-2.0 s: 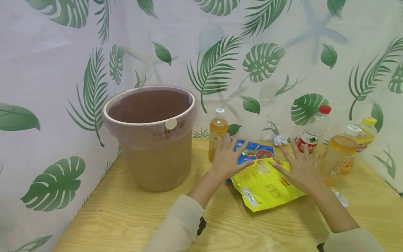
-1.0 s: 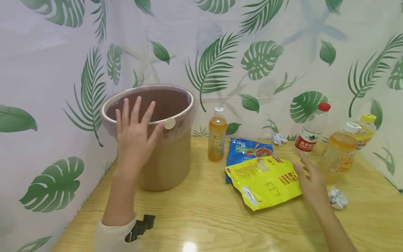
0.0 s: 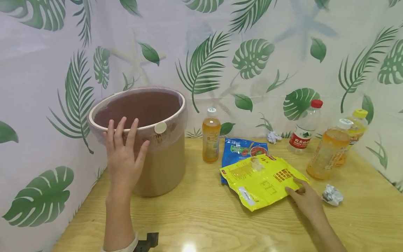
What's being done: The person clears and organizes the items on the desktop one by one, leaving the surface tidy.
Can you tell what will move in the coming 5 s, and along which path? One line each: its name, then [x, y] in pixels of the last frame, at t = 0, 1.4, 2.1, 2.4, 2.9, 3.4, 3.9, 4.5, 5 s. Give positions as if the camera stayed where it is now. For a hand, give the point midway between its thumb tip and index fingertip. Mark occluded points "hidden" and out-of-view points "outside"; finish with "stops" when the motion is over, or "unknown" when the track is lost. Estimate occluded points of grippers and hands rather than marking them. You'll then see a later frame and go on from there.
yellow snack bag: [262, 181] [267, 181] [268, 180] [268, 180] [267, 181] [271, 175] [269, 168] [269, 158] [268, 150]
right hand: [288, 178] [294, 176] [295, 175] [294, 175] [295, 174] [298, 167] [296, 158] [293, 147] [291, 140]

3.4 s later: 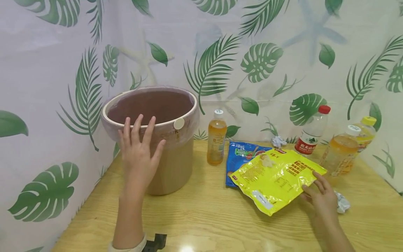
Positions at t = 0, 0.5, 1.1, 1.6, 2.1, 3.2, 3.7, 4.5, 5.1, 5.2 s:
yellow snack bag: [277, 179] [275, 172] [277, 162] [276, 154] [275, 142] [268, 96] [247, 77] [206, 77] [195, 85] [194, 87]
right hand: [305, 173] [302, 163] [301, 152] [299, 145] [301, 135] [303, 94] [285, 75] [236, 75] [219, 85] [217, 87]

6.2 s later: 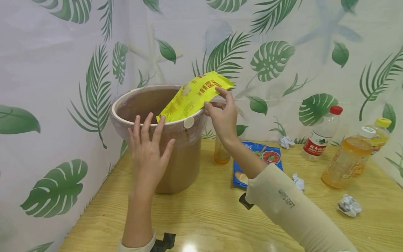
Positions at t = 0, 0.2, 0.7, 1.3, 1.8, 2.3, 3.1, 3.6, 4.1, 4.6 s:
yellow snack bag: [192, 99] [192, 98] [192, 98] [185, 112] stops
blue Lay's chip bag: [254, 160] [254, 160] [254, 160] [254, 160] [254, 160] [254, 160] [254, 160] [275, 169] [272, 169] [270, 168]
right hand: [216, 97] [217, 98] [222, 96] [240, 104] [269, 124] [281, 146] [282, 162] [283, 164] stops

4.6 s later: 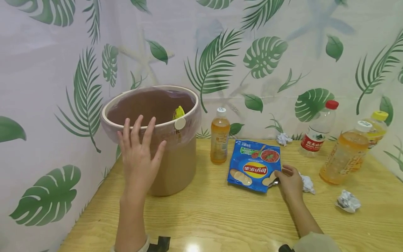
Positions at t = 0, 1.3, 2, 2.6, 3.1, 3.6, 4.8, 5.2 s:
blue Lay's chip bag: [254, 167] [253, 168] [253, 168] [255, 168] [257, 163] [259, 154] [258, 139] [255, 134]
right hand: [280, 164] [278, 164] [277, 162] [280, 162] [283, 156] [287, 147] [293, 135] [290, 129]

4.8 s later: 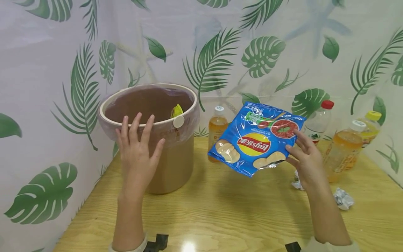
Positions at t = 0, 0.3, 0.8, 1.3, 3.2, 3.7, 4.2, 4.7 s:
blue Lay's chip bag: [257, 138] [253, 132] [250, 113] [247, 101] [203, 79] [198, 81] [191, 87] [184, 91]
right hand: [289, 134] [287, 128] [287, 113] [285, 101] [231, 81] [220, 82] [210, 88] [201, 94]

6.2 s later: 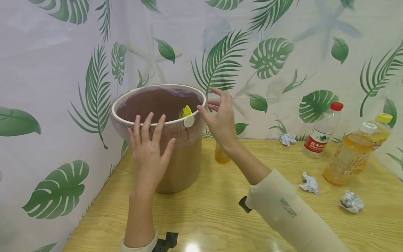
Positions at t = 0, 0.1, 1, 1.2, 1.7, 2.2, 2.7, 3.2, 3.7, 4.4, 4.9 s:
right hand: [211, 100] [216, 103] [278, 130] [296, 138] [316, 157] [312, 169] [307, 176] [306, 178] stops

